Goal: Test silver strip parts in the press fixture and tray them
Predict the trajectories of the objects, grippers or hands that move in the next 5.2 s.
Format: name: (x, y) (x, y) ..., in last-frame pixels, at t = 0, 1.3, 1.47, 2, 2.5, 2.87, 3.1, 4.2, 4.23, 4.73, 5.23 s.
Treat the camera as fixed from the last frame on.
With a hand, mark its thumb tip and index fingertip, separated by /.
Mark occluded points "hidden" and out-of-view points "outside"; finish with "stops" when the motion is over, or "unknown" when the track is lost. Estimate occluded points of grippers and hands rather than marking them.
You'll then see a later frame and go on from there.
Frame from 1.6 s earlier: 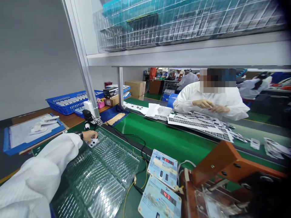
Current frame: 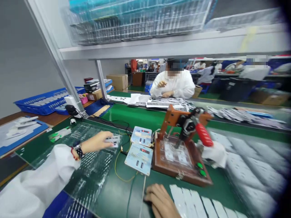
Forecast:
stack of silver strips: (114, 141) (156, 201) (155, 202) (161, 202) (165, 206) (168, 207) (174, 209) stops
silver strip part: (169, 151) (169, 151) (169, 151) (169, 151) (169, 151) (169, 151) (169, 151) (169, 151) (169, 151) (170, 154) (187, 162)
silver strip part: hidden hidden hidden hidden hidden hidden hidden (160, 206) (160, 206) (158, 170) (169, 158)
silver strip part: hidden hidden hidden hidden hidden hidden hidden (157, 205) (157, 206) (154, 169) (166, 157)
left hand: (113, 144)/(111, 142) outside/(163, 185) outside/(163, 186) outside/(159, 184) outside/(167, 189) (164, 213)/(162, 196) (159, 211)/(158, 196) outside/(165, 192) outside/(165, 191) (164, 185)/(160, 162) (173, 164)/(172, 149)
right hand: (153, 199)/(146, 204) (168, 214)/(160, 189) outside/(159, 187) (168, 215)/(162, 188) (179, 217)/(177, 202) outside/(173, 212) (219, 178)/(227, 163) (191, 164)/(182, 160) (189, 164)/(181, 159) (172, 163)/(165, 152) (180, 168)/(174, 153)

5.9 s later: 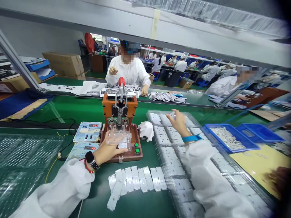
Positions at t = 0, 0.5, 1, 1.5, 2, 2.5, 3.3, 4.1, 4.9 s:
silver strip part: (173, 115) (166, 115) hidden hidden hidden hidden hidden hidden hidden
silver strip part: (173, 115) (166, 115) hidden hidden hidden hidden hidden hidden hidden
silver strip part: (121, 144) (116, 145) (112, 145) stops
left hand: (126, 149)/(128, 135) (121, 150)/(122, 135) (116, 149)/(118, 136) (113, 147)/(116, 136) (113, 147)/(117, 137) (110, 145)/(114, 134) (87, 165)/(95, 139) (83, 164)/(90, 140) (78, 169)/(88, 140)

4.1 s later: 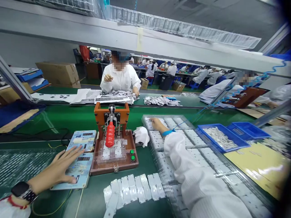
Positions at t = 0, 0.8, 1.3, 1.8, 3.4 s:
left hand: (77, 178)/(84, 150) (71, 183)/(82, 151) (71, 182)/(76, 150) (47, 191)/(49, 177) unknown
right hand: (148, 121)/(148, 120) (161, 124)/(161, 122) (160, 123)/(161, 122) (157, 117)/(156, 115) (199, 129)/(200, 110)

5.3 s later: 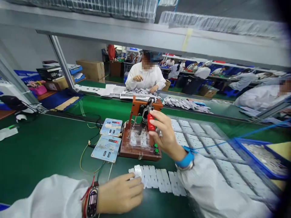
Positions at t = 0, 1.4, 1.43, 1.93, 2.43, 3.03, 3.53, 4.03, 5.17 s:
red toggle clamp handle: (151, 121) (152, 86) stops
silver strip part: (144, 140) (144, 141) (145, 142) (162, 138) (179, 135) (187, 125) (187, 125) (186, 125) hidden
silver strip part: (133, 138) (133, 138) (133, 138) (138, 142) (179, 135) (188, 125) (187, 125) (186, 125) hidden
silver strip part: hidden (132, 179) (131, 177) (130, 141) (142, 144) (144, 142) stops
silver strip part: hidden (126, 181) (125, 180) (126, 142) (137, 143) (137, 142) (136, 142) (133, 140) (133, 139)
right hand: (149, 134)/(149, 122) (141, 149)/(140, 141) (140, 149)/(139, 141) (135, 146)/(133, 137) (175, 136)/(179, 129) (186, 123)/(193, 125) unknown

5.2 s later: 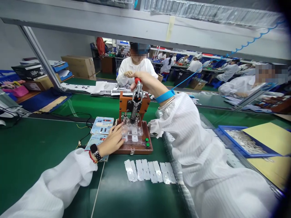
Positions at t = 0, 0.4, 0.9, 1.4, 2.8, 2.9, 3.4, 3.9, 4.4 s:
red toggle clamp handle: (137, 81) (141, 76) (139, 98) (137, 119) stops
left hand: (126, 137)/(131, 129) (134, 157)/(136, 139) (102, 152)/(106, 129) (101, 154)/(106, 130) (91, 127)/(90, 124) (89, 128)/(89, 124) (90, 128)/(90, 125) stops
right hand: (129, 72)/(130, 78) (137, 61)/(134, 60) (135, 124)/(125, 118) (175, 118)/(171, 113) (183, 126)/(178, 123) (182, 126)/(177, 122) (182, 126)/(177, 124) (185, 126)/(179, 120) (182, 127)/(177, 122)

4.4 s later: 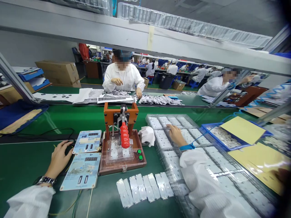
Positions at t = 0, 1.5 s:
left hand: (72, 147)/(73, 143) (112, 208)/(129, 186)

